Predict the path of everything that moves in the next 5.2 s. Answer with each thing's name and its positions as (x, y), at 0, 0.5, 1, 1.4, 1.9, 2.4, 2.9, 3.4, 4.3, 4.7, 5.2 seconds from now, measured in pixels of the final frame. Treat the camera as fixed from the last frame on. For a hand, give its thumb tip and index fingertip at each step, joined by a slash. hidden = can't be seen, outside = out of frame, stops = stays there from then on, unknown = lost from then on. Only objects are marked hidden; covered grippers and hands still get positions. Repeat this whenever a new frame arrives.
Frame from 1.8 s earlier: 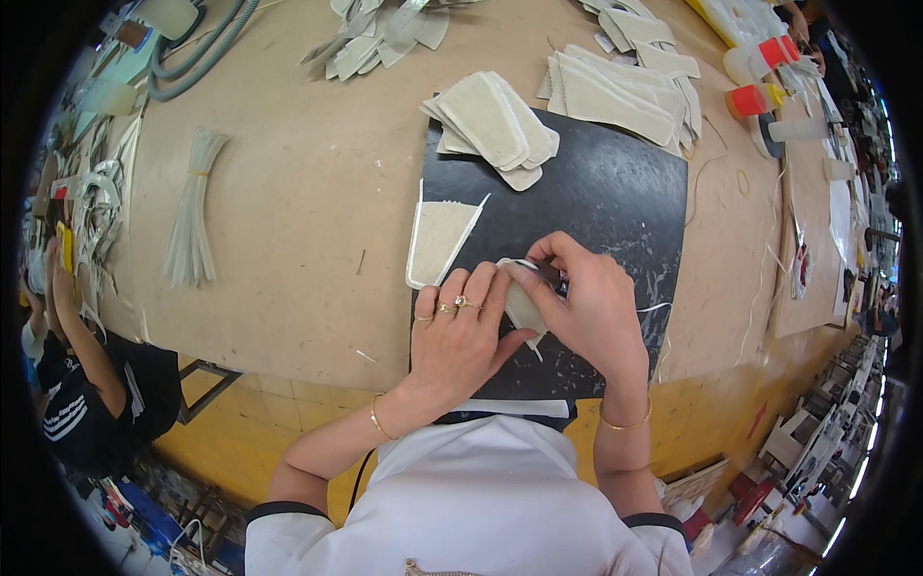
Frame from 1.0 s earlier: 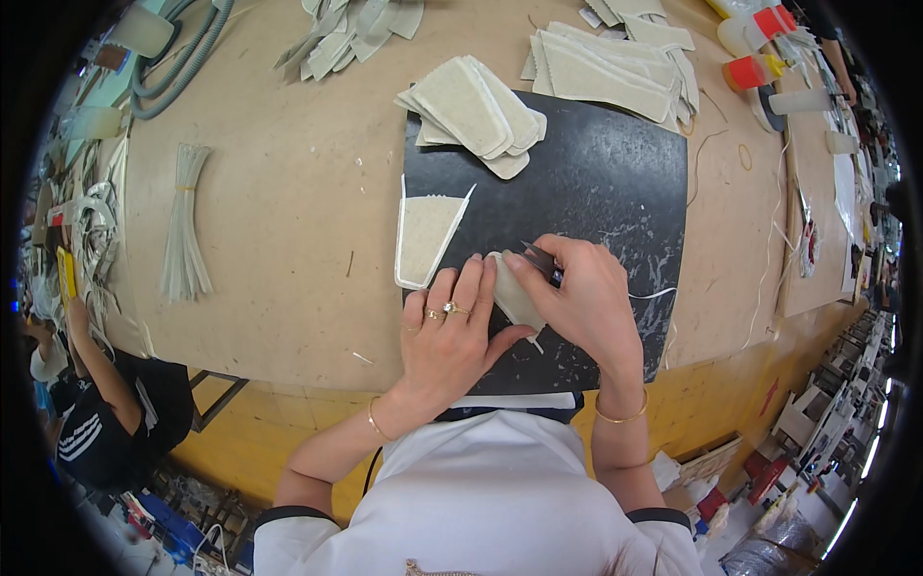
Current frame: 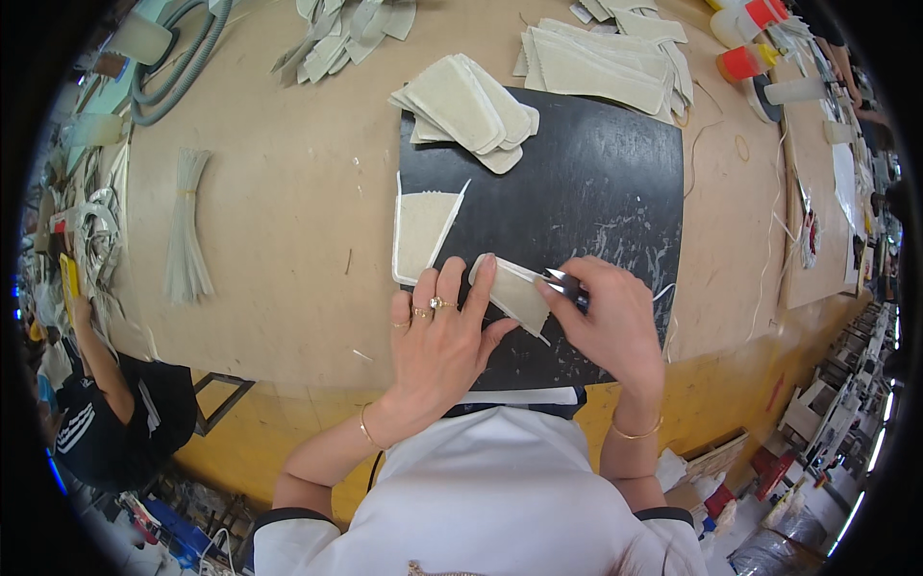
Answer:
blue-handled thread snips: (567, 287) (596, 297) (590, 297) (589, 297) (594, 295) (589, 296) (729, 278) (570, 260) (583, 245) (567, 241) (590, 259)
beige tapered fabric piece: (512, 292) (515, 293) (516, 292) (515, 294) (513, 296) (511, 294) (514, 284) (513, 284) (491, 301) (494, 313) (421, 223)
long thin white tape: (539, 279) (565, 291) (560, 291) (559, 291) (562, 289) (561, 289) (626, 261) (635, 218) stops
left hand: (504, 322)/(487, 262) (502, 317)/(481, 260) (496, 315)/(476, 263) (514, 333)/(504, 265) (518, 334)/(511, 269) (511, 334)/(544, 290) (532, 316)/(543, 259) (513, 315)/(522, 260) (477, 294)/(451, 254) (487, 311)/(458, 294) (412, 234)/(368, 177)
right hand: (545, 284)/(563, 284) (572, 296)/(593, 302) (570, 298)/(589, 303) (569, 297)/(591, 303) (571, 293)/(593, 303) (569, 294)/(590, 305) (709, 266)/(717, 268) (573, 284)/(583, 239) (582, 254)/(590, 224) (570, 256)/(576, 226) (568, 260)/(592, 222)

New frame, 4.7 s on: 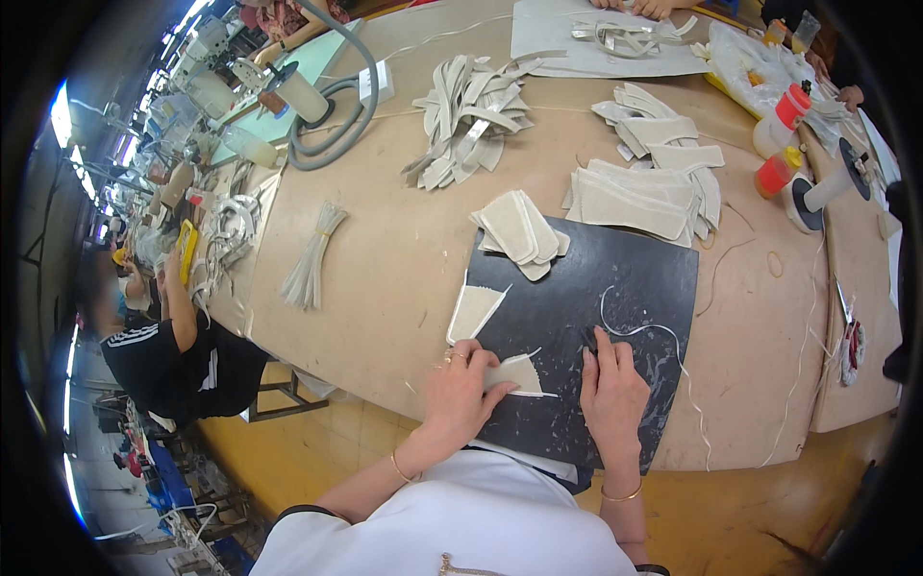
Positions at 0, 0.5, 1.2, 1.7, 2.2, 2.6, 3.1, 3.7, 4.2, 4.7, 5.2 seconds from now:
blue-handled thread snips: (588, 343) (600, 358) (509, 402) (526, 414) (686, 328) (705, 567) (596, 432) (589, 436) (588, 429) (579, 421) (568, 394)
beige tapered fabric piece: (508, 377) (472, 301) (477, 292) stops
beige tapered fabric piece: hidden hidden hidden hidden (655, 257) (566, 384) (555, 378) stops
small stack of beige fabric pieces: (521, 233) (521, 233) (645, 262) (666, 267) (661, 265) stops
long thin white tape: (649, 327) (649, 327) (610, 416) (650, 459) (674, 296) (687, 536) (556, 416) (550, 429) (543, 432) (543, 421) (532, 386)
left hand: (512, 384)/(493, 364) (473, 313)/(449, 265) (617, 285)/(653, 240) (645, 287)/(664, 263) (631, 287)/(636, 281) (587, 398)/(611, 358) (519, 393)/(547, 378) (525, 399)/(526, 403) (523, 412)/(538, 428) (523, 419)/(532, 412) (520, 393)/(519, 384)
right hand: (588, 355)/(599, 332) (581, 356)/(609, 329) (524, 417)/(528, 406) (530, 422)/(533, 404) (673, 312)/(668, 303) (678, 559)/(680, 552) (562, 432)/(568, 427) (553, 440)/(562, 438) (552, 442)/(559, 433) (537, 428)/(545, 417) (538, 388)/(549, 395)

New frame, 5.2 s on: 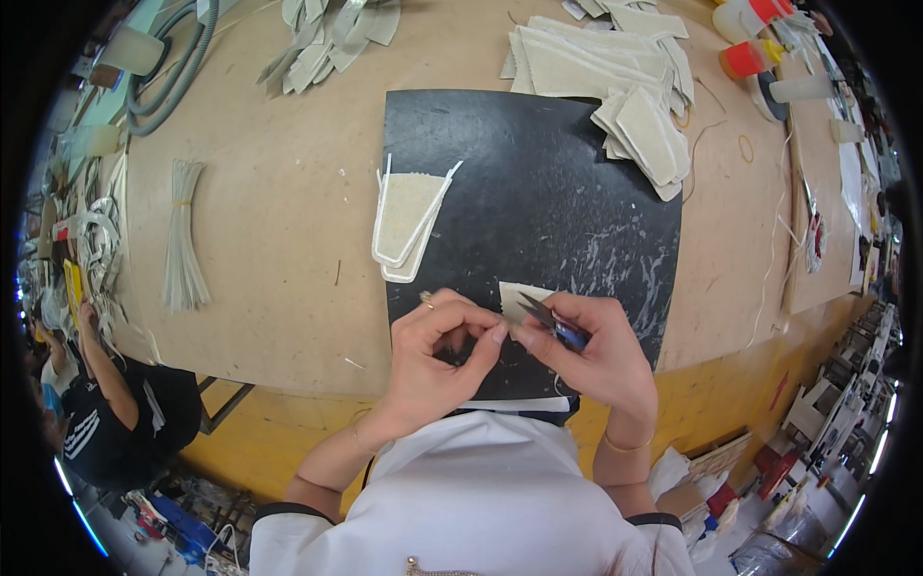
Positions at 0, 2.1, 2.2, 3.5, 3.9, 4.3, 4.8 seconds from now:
blue-handled thread snips: (560, 325) (601, 314) (601, 314) (609, 308) stops
long thin white tape: (511, 324) (572, 305) (572, 305) (578, 299) stops
left hand: (496, 335)/(494, 326) (490, 348)/(510, 293) (494, 348)/(513, 297) (513, 343)/(555, 292) (523, 345)/(555, 291) (525, 343)/(555, 293) (519, 339)/(564, 295)
right hand: (522, 328)/(534, 329) (581, 311)/(600, 321) (581, 311)/(600, 321) (591, 304)/(603, 322) (591, 304)/(604, 322) (591, 306)/(602, 321) (590, 311)/(599, 309)

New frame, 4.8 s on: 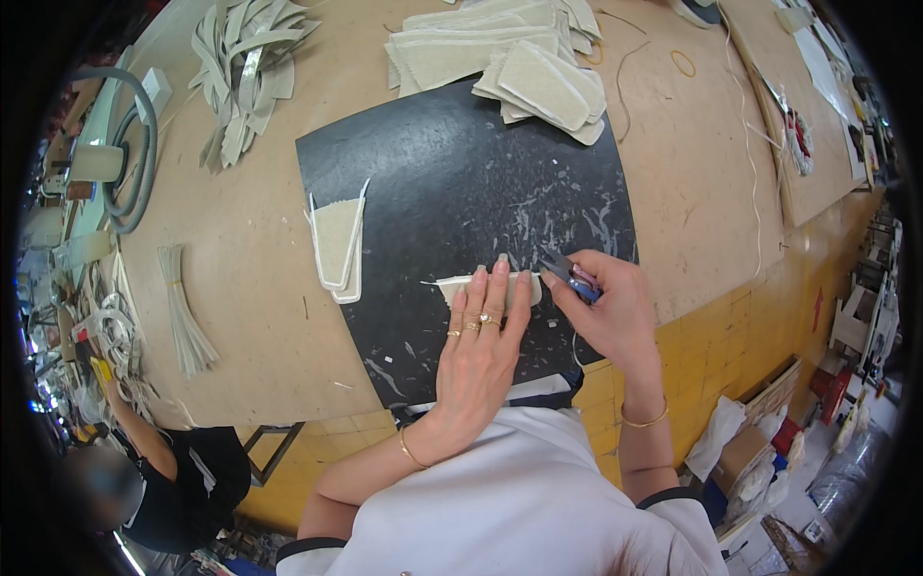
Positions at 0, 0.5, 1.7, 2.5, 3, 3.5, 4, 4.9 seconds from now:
blue-handled thread snips: (574, 278) (558, 336) (548, 346) (531, 343) (627, 359) (692, 260) (519, 228) (511, 244)
beige tapered fabric piece: (490, 292) (492, 291) (494, 294) (496, 293) (500, 309) (503, 314) (493, 294) (496, 297)
long thin white tape: (537, 274) (537, 284) (534, 286) (540, 290) (571, 339) (595, 243) (485, 240) (488, 250)
left hand: (493, 329)/(521, 274) (487, 320)/(524, 271) (486, 315)/(517, 275) (491, 296)/(525, 273) (529, 292)/(526, 278) (481, 334)/(513, 300) (461, 308)/(459, 269) (462, 297)/(457, 260)
right hand: (552, 282)/(564, 278) (553, 325)/(541, 291) (550, 334)/(538, 294) (539, 345)/(536, 288) (589, 373)/(610, 285) (672, 259)/(688, 234) (481, 230)/(512, 222) (485, 244)/(519, 267)

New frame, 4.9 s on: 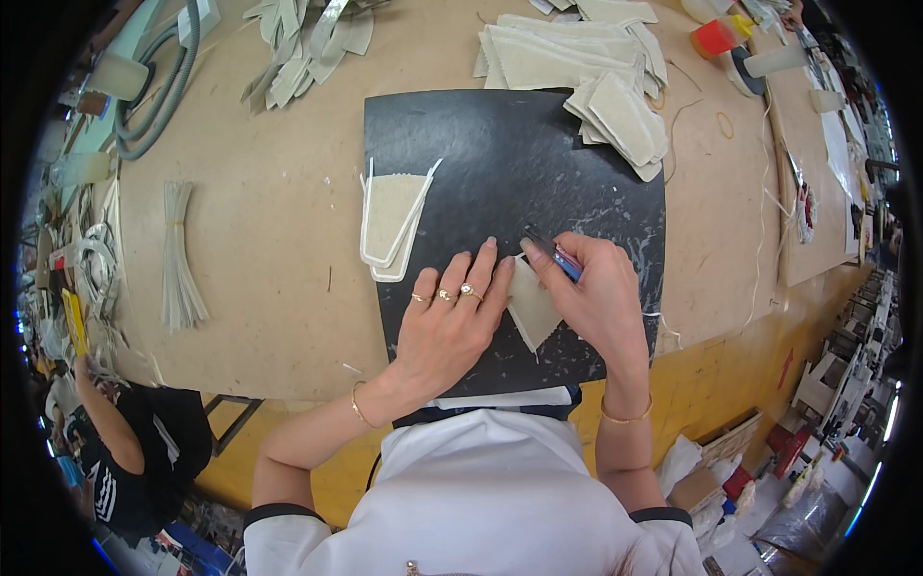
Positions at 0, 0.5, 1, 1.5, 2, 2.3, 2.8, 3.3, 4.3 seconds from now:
blue-handled thread snips: (557, 255) (553, 280) (549, 284) (715, 323) (547, 280) (552, 276) (583, 289) (577, 292) (596, 299)
beige tapered fabric piece: (532, 302) (527, 305) (523, 306) (522, 298) (522, 301) (523, 300) (520, 299) (514, 297) (510, 293)
long thin white tape: (524, 256) (524, 264) (648, 317) (610, 295) (516, 271) (517, 270) (546, 282) (536, 282) (545, 289)
left hand: (495, 297)/(501, 260) (489, 301)/(503, 263) (491, 300)/(506, 264) (495, 331)/(489, 272) (502, 341)/(503, 280) (504, 342)/(503, 281) (498, 325)/(502, 268) (503, 329)/(520, 276) (497, 328)/(543, 283)
right hand: (534, 250)/(558, 278) (537, 274)/(559, 297) (537, 287)/(550, 290) (691, 308)/(701, 305) (531, 281)/(547, 269) (530, 276)/(555, 285) (558, 282)/(581, 298) (554, 285)/(575, 294) (574, 289)/(598, 298)

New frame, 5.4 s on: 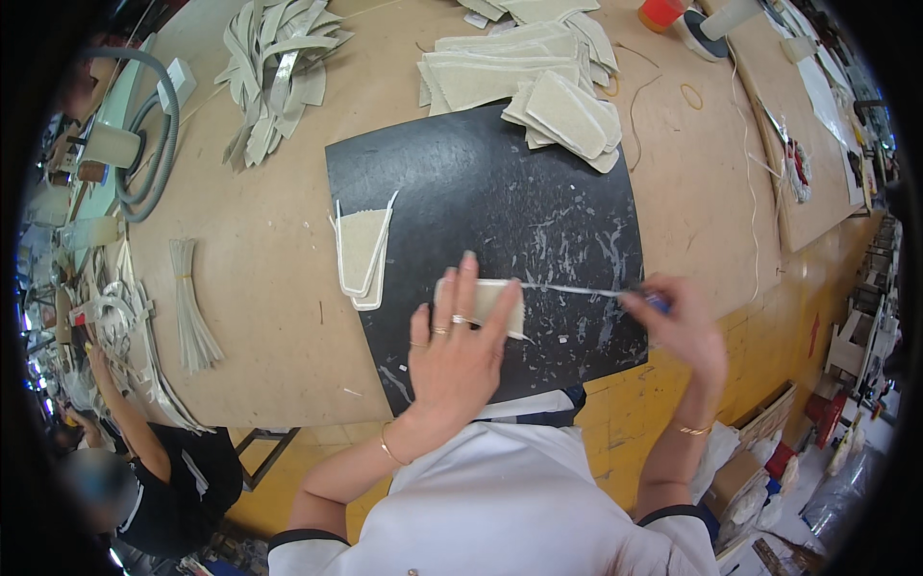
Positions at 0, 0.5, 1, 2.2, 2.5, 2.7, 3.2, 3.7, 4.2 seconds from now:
blue-handled thread snips: (652, 300) (541, 283) (512, 273) (607, 188) (599, 184) (598, 183) (577, 203) (597, 225) (569, 342)
beige tapered fabric piece: (485, 305) (452, 301) (454, 302) (310, 256) stops
beige tapered fabric piece: (568, 112) (568, 112) (568, 112) (568, 112) (556, 113) (537, 112) (457, 234) (455, 237) (477, 268)
long thin white tape: (584, 289) (617, 228) (617, 228) (617, 228) (617, 228) (617, 228) (617, 228) (549, 194) (535, 263)
left hand: (482, 332)/(509, 283) (465, 325)/(470, 275) (467, 325)/(466, 279) (559, 168)/(561, 140) (557, 161)/(559, 145) (519, 111)/(514, 103) (492, 277)/(472, 234) (518, 309)/(497, 244) (534, 335)/(551, 309)
right hand: (627, 295)/(641, 297) (550, 284)/(555, 251) (516, 287)/(521, 258) (594, 189)/(620, 133) (586, 190)/(619, 131) (586, 188)/(612, 133) (576, 207)/(579, 185) (590, 225)/(601, 195) (576, 302)/(579, 291)

